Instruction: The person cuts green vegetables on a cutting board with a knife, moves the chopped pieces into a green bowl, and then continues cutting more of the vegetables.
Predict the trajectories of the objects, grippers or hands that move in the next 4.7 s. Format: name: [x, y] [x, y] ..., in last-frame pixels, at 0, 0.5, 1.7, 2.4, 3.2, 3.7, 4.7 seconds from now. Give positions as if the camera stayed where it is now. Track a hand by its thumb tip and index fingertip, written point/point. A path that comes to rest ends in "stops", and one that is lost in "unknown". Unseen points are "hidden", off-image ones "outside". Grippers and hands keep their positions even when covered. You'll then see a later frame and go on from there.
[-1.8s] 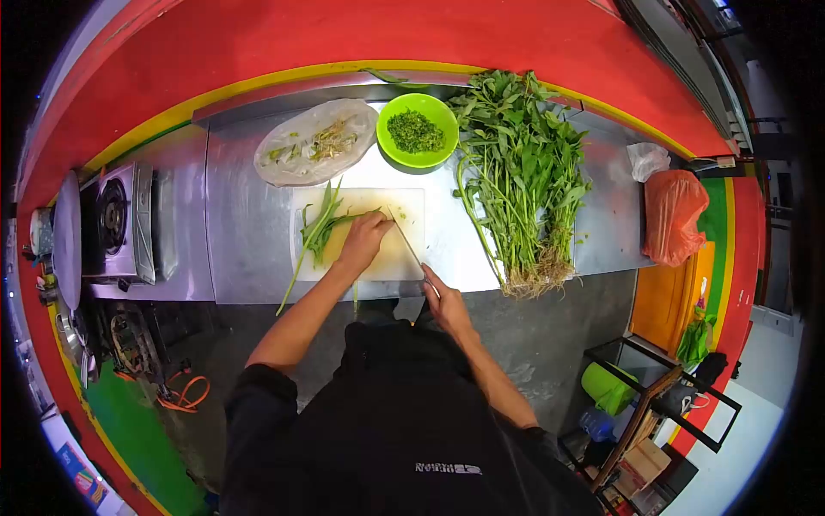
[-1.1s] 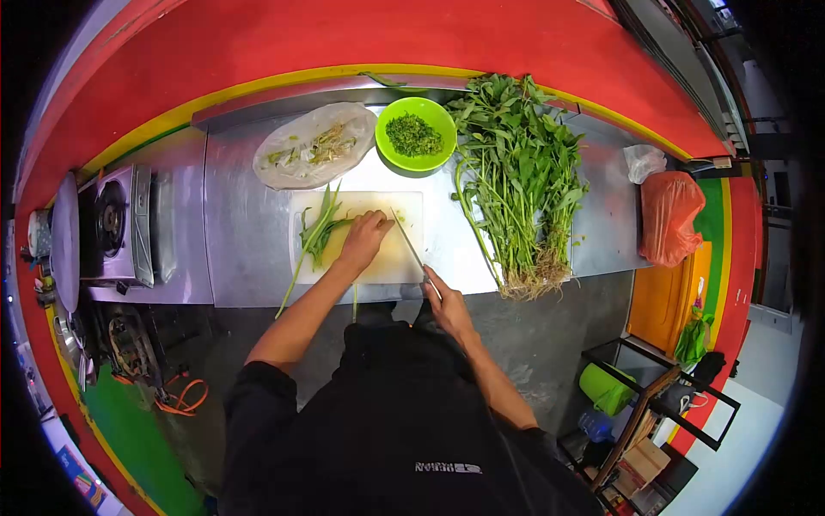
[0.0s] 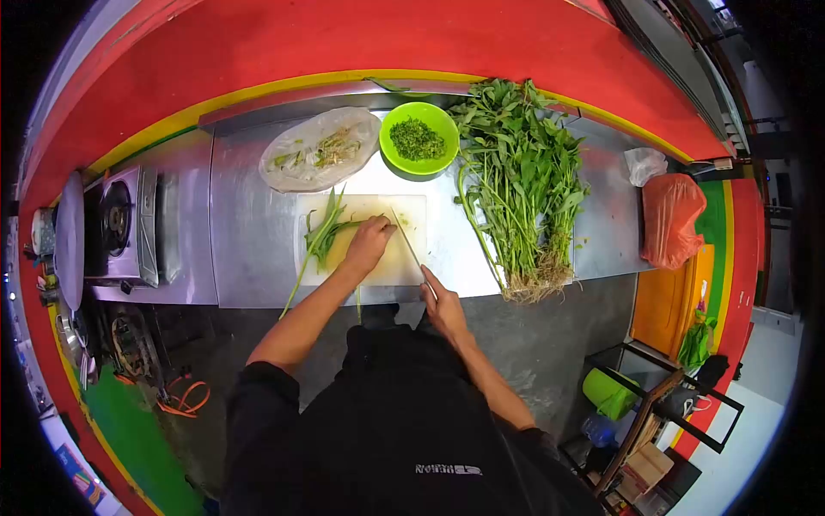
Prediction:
long thin green stem: [358, 295] [358, 296] [358, 296] [358, 296] [360, 261] [243, 232] [324, 244]
left hand: [387, 233]/[392, 225] [387, 234]/[393, 227] [386, 233]/[392, 226] [384, 233]/[391, 224] [347, 198]/[346, 190] [194, 217]/[187, 208] [390, 233]/[395, 225]
right hand: [424, 283]/[423, 264] [420, 279]/[421, 258] [421, 280]/[421, 261] [420, 276]/[419, 257] [436, 283]/[436, 270] [431, 287]/[431, 273] [430, 294]/[432, 278]

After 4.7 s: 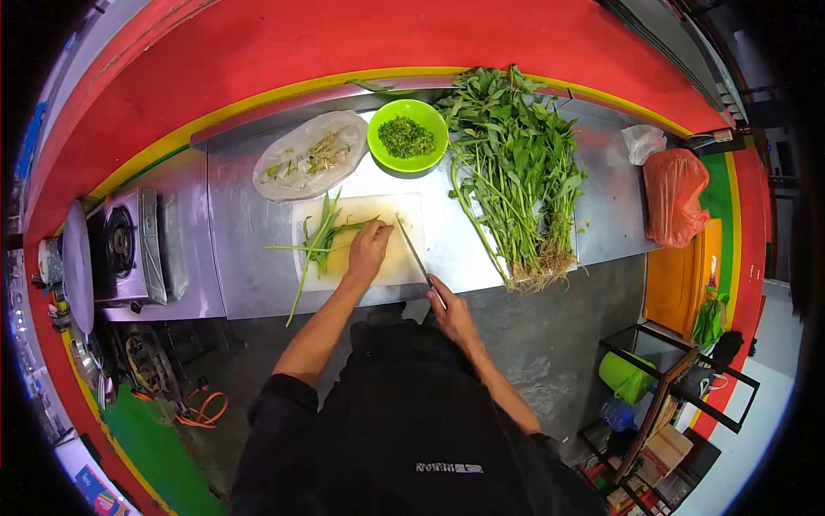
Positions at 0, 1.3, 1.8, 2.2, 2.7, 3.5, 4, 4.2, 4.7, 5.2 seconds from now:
kitchen knife: [415, 254] [415, 259] [411, 249] [410, 251] [407, 248] [403, 246] stops
right hand: [430, 291]/[431, 274] [430, 293]/[430, 277] [425, 282]/[424, 263] [426, 285]/[425, 267] [423, 280]/[422, 262] [419, 279]/[418, 263] stops

